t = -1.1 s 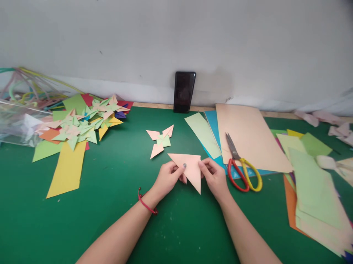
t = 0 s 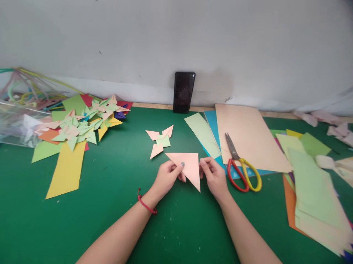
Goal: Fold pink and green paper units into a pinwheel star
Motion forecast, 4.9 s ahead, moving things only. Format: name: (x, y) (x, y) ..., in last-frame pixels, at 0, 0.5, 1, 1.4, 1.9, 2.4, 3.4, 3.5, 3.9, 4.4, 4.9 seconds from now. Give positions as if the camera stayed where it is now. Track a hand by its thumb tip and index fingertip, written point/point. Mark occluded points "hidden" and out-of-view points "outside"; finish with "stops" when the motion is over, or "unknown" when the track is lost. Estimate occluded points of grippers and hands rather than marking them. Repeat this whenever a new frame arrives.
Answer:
left hand: (186, 163)/(185, 171) (186, 163)/(185, 171) (186, 162)/(185, 172) (186, 162)/(185, 171) (185, 163)/(185, 171) (187, 164)/(186, 169) (168, 154)/(179, 154) (168, 154)/(179, 154) (188, 167)/(187, 177) (190, 170)/(189, 183) (189, 170)/(189, 184)
right hand: (201, 161)/(200, 166) (208, 157)/(206, 159) (217, 158)/(235, 149) (215, 158)/(219, 166) (199, 163)/(199, 168) (197, 164)/(197, 169) (197, 164)/(198, 170) (197, 164)/(198, 170) (197, 164)/(198, 170) (201, 160)/(200, 164) (206, 158)/(201, 163)

